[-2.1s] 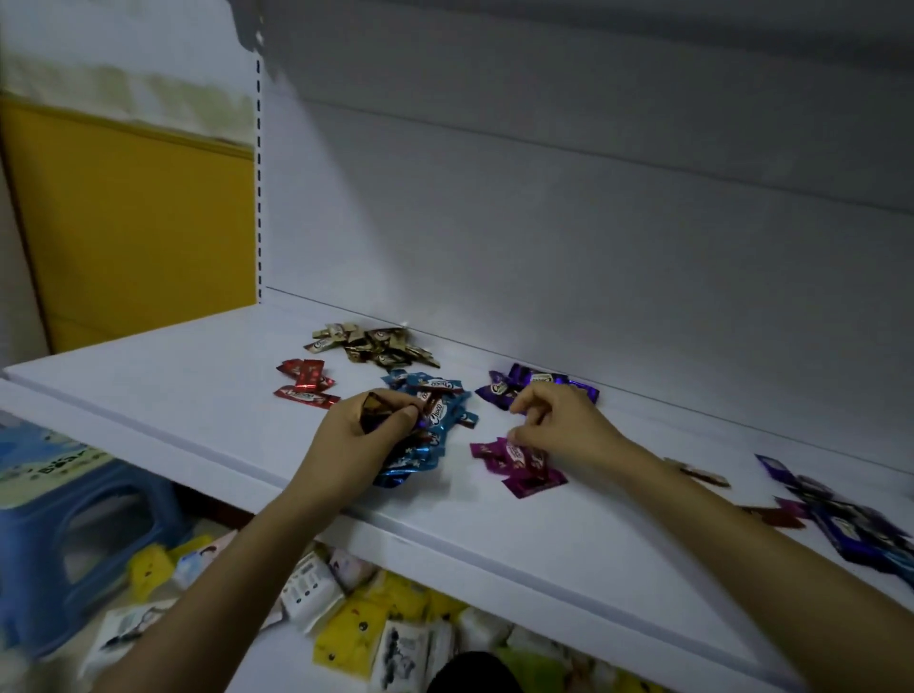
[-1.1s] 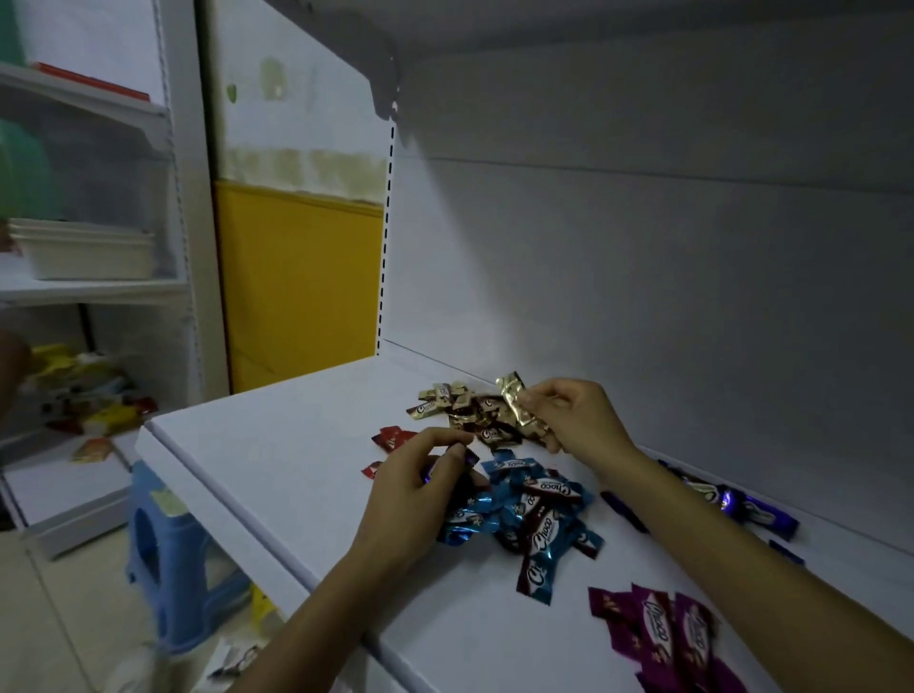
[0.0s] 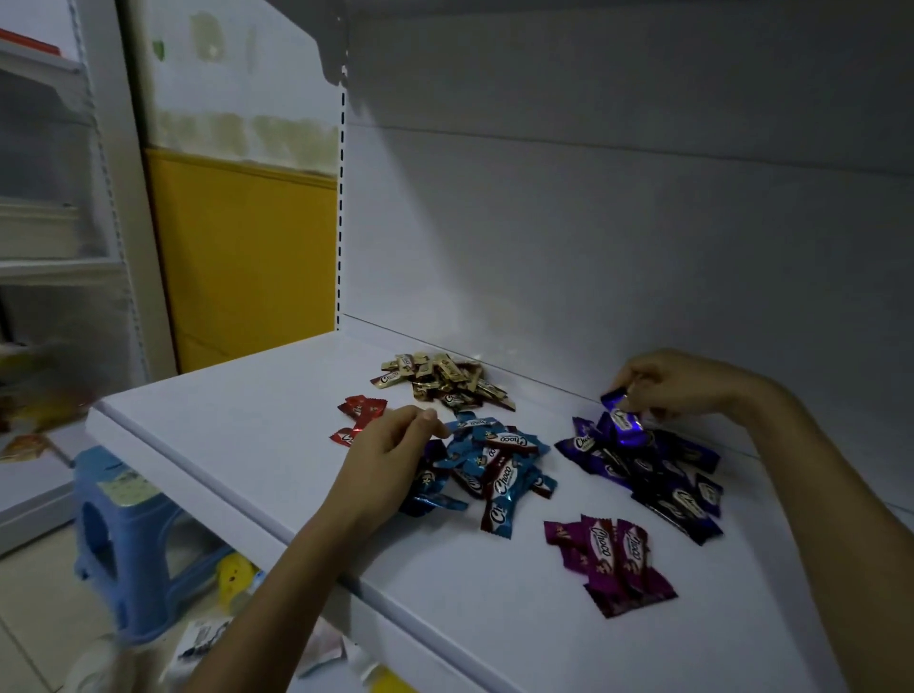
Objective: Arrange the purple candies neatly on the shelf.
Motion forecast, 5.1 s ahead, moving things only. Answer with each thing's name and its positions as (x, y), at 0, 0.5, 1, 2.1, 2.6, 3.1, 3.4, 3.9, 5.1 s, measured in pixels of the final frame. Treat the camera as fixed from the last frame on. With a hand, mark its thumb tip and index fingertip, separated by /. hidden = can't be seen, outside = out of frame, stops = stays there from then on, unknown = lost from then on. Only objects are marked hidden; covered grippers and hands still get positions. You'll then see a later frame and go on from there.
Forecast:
handful of mostly blue candies: (426, 483) (425, 477) (412, 448) (433, 458) (430, 452) (431, 465) (428, 465) (425, 462) hidden
blue candy: hidden hidden hidden (466, 413) (521, 436) (521, 436) (521, 436) hidden hidden
purple candy: hidden hidden hidden hidden (437, 422) (533, 380) (641, 431) hidden hidden
blue candy: hidden hidden hidden (454, 456) (450, 455) (452, 458) (449, 457) (446, 456) (488, 420)
left hand: (426, 404)/(451, 433) (421, 408)/(448, 428) (383, 382)/(424, 399) (445, 420)/(464, 418) (432, 414)/(441, 432) (431, 408)/(458, 428) (429, 404)/(458, 425) (419, 411)/(446, 416) (441, 418)/(431, 474)
right hand: (622, 408)/(615, 403) (538, 435)/(556, 432) (393, 476)/(386, 416) (451, 413)/(449, 409) (512, 426)/(522, 428) (545, 373)/(548, 376) (647, 429)/(649, 434) (427, 475)/(419, 427) (503, 396)/(499, 395)

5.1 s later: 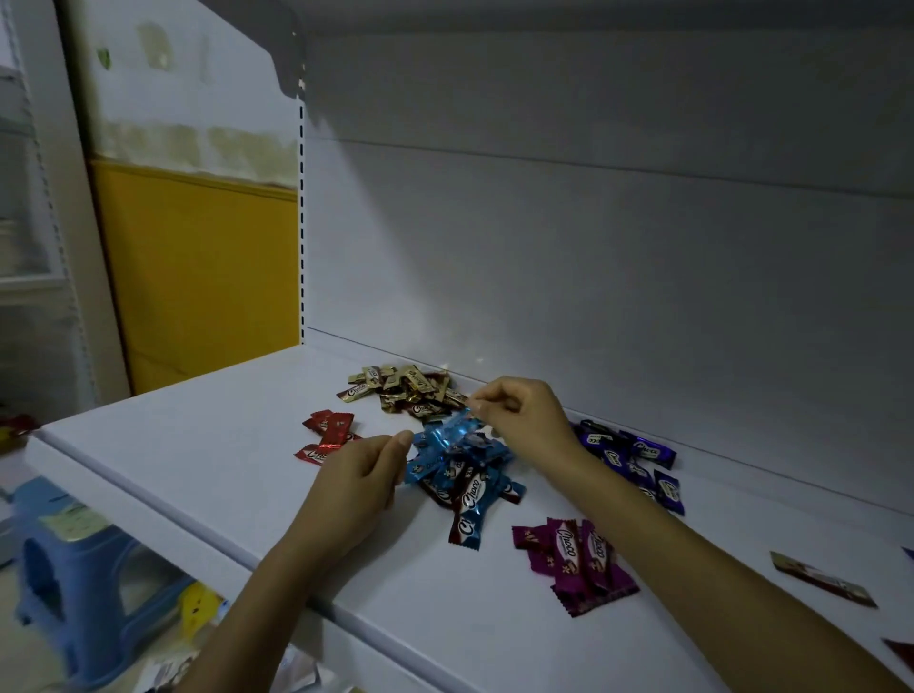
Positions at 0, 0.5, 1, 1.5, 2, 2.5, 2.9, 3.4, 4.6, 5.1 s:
handful of mostly purple candies: outside outside outside outside outside outside outside outside (464, 421) (272, 435)
red candy: hidden hidden hidden hidden hidden hidden hidden hidden (489, 410) (317, 416)
blue candy: hidden hidden hidden hidden hidden hidden hidden hidden (449, 380) (268, 393)
purple candy: hidden hidden hidden hidden hidden hidden hidden hidden (413, 385) (229, 405)
left hand: (407, 429)/(398, 486) (471, 479)/(469, 415) (905, 627)/(910, 546) outside outside outside outside outside (453, 386)/(463, 422) (277, 402)/(289, 427)
right hand: (468, 404)/(465, 403) (523, 444)/(528, 406) outside outside outside outside outside outside (554, 380)/(546, 385) (362, 390)/(371, 399)

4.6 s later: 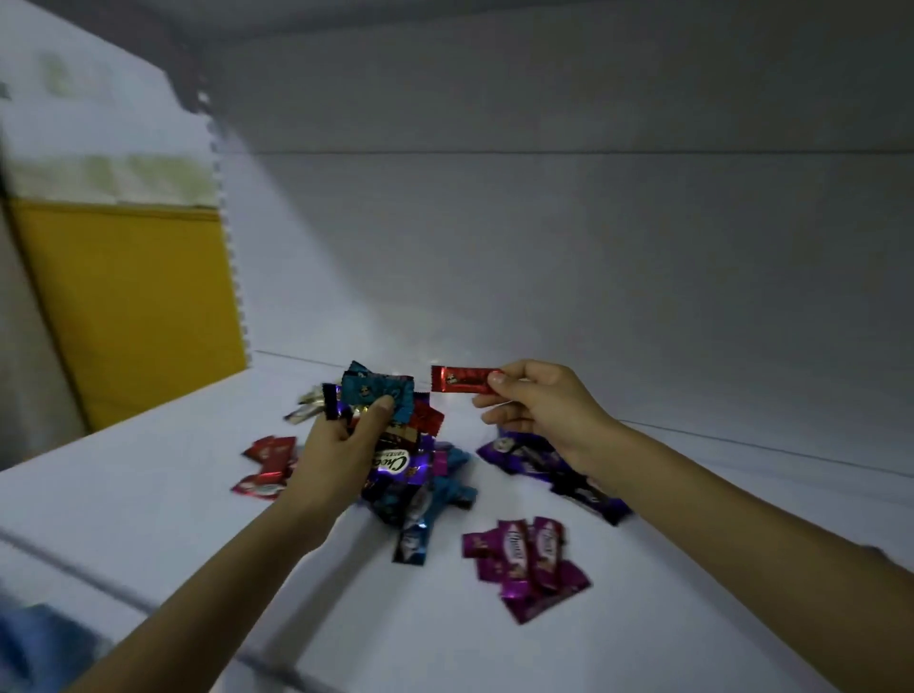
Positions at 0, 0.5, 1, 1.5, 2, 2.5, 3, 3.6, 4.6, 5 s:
handful of mostly purple candies: (386, 436) (167, 478) (156, 476) (168, 502) (183, 505) (197, 513) (184, 516) (174, 525) stops
red candy: (424, 417) (243, 447) (278, 410) hidden hidden hidden hidden hidden hidden hidden
blue candy: (378, 391) (185, 430) (177, 428) (198, 438) (349, 413) (424, 413) hidden hidden hidden hidden
purple candy: (340, 402) (140, 449) (134, 450) (165, 453) (193, 454) (205, 457) (200, 458) (242, 405) hidden hidden
purple candy: hidden hidden hidden hidden hidden hidden hidden hidden (243, 454) (362, 404)
gold candy: hidden hidden hidden hidden (239, 480) (246, 486) (244, 486) (219, 486) stops
left hand: (383, 397)/(399, 433) (195, 439)/(213, 463) (188, 437)/(212, 458) (221, 446)/(238, 447) (218, 448)/(237, 451) (231, 453)/(242, 464) (231, 453)/(236, 459) (225, 462)/(241, 453) (223, 460)/(233, 448) (220, 458)/(231, 450)
right hand: (491, 377)/(484, 384) (298, 412)/(310, 419) (298, 413)/(303, 420) (202, 431)/(202, 424) (340, 394)/(344, 396) (419, 402)/(421, 407) (316, 415)/(315, 422) (257, 410)/(258, 404) (248, 447)/(257, 430) (366, 393)/(346, 384)

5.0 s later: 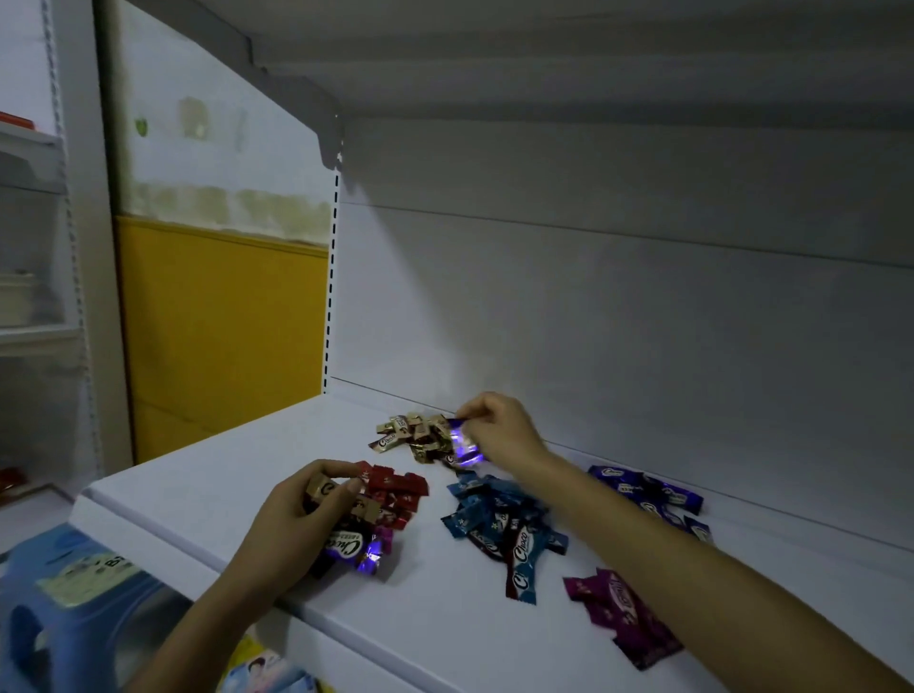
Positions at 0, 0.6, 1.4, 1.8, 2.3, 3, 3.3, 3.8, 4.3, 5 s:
handful of mostly purple candies: (353, 532) (354, 531) (349, 531) (347, 538) (355, 565) (355, 555) (353, 549) (325, 506) (313, 504) (327, 509)
gold candy: (350, 502) (349, 498) (429, 397) hidden hidden hidden hidden hidden hidden hidden
purple candy: hidden hidden (324, 493) (324, 497) (337, 501) (632, 460) hidden hidden hidden hidden
purple candy: hidden hidden hidden hidden hidden (354, 575) (356, 568) (342, 509) (344, 475) (593, 423)
purple candy: hidden hidden hidden hidden hidden (336, 512) (332, 507) (301, 486) (291, 485) (304, 491)
magenta candy: hidden hidden (378, 524) (376, 540) (377, 549) (377, 551) (375, 543) (366, 493) (364, 497) (362, 503)
left hand: (355, 478)/(364, 471) (356, 479)/(364, 477) (361, 480)/(354, 471) (370, 495)/(349, 454) (393, 529)/(350, 444) (385, 522)/(369, 483) (376, 501)/(362, 476) (326, 448)/(328, 455) (309, 447)/(320, 456) (333, 465)/(330, 458)
right hand: (468, 431)/(454, 422) (562, 441)/(552, 443) (433, 410)/(438, 404) (328, 480)/(338, 493) (341, 497)/(335, 489) (645, 458)/(637, 459) (556, 448)/(538, 445) (338, 522)/(335, 487) (344, 482)/(343, 476) (591, 426)/(590, 427)

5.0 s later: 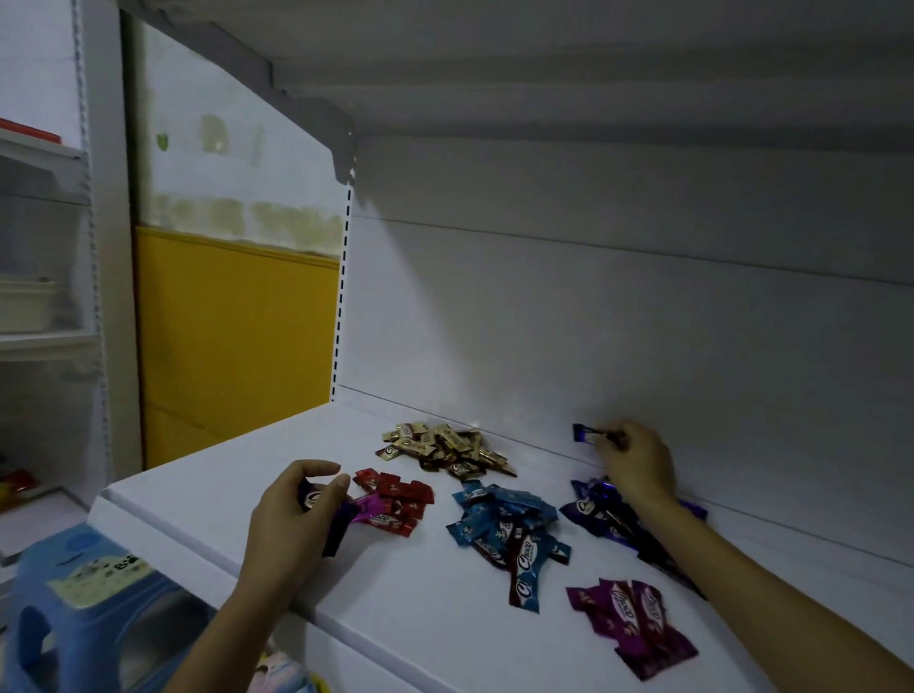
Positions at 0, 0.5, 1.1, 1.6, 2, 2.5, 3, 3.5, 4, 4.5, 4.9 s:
handful of mostly purple candies: (336, 514) (338, 517) (347, 532) (358, 528) (360, 527) (352, 543) hidden hidden hidden hidden hidden
purple candy: (314, 496) (313, 495) (337, 478) (628, 481) hidden hidden hidden hidden hidden hidden hidden
magenta candy: (370, 509) (366, 518) (366, 530) (374, 511) (376, 511) (369, 523) (614, 594) hidden hidden hidden hidden
purple candy: (338, 534) (335, 539) (338, 542) (342, 553) (342, 563) (341, 573) (413, 597) (643, 559) (699, 542) hidden hidden
left hand: (343, 471)/(340, 464) (345, 471)/(335, 454) (343, 469)/(342, 439) (363, 492)/(362, 466) (361, 495)/(369, 465) (373, 496)/(386, 489) (429, 496)/(452, 519) (611, 490)/(635, 482) (695, 625)/(678, 588) (713, 662)/(709, 631) outside
right hand: (595, 438)/(594, 439) (468, 454)/(466, 457) (350, 484)/(352, 471) (659, 483)/(645, 480) (590, 469)/(573, 464) (371, 522)/(366, 509) (633, 613)/(632, 600) (654, 565)/(663, 570) (715, 559)/(689, 545) (730, 551)/(705, 548) outside

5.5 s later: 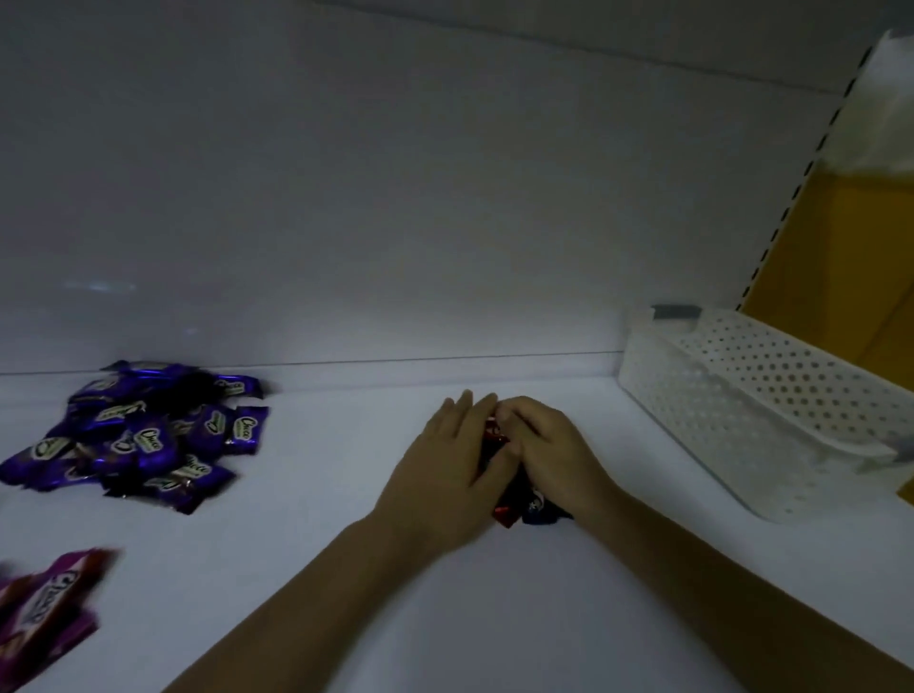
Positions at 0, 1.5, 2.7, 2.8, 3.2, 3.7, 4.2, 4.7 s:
handful of red, blue and pink candies: (514, 479) (458, 407) outside outside outside outside outside outside
left hand: (513, 442)/(493, 383) (452, 415)/(453, 376) outside outside outside outside outside outside
right hand: (499, 407)/(480, 423) (514, 391)/(500, 397) outside outside outside outside outside outside

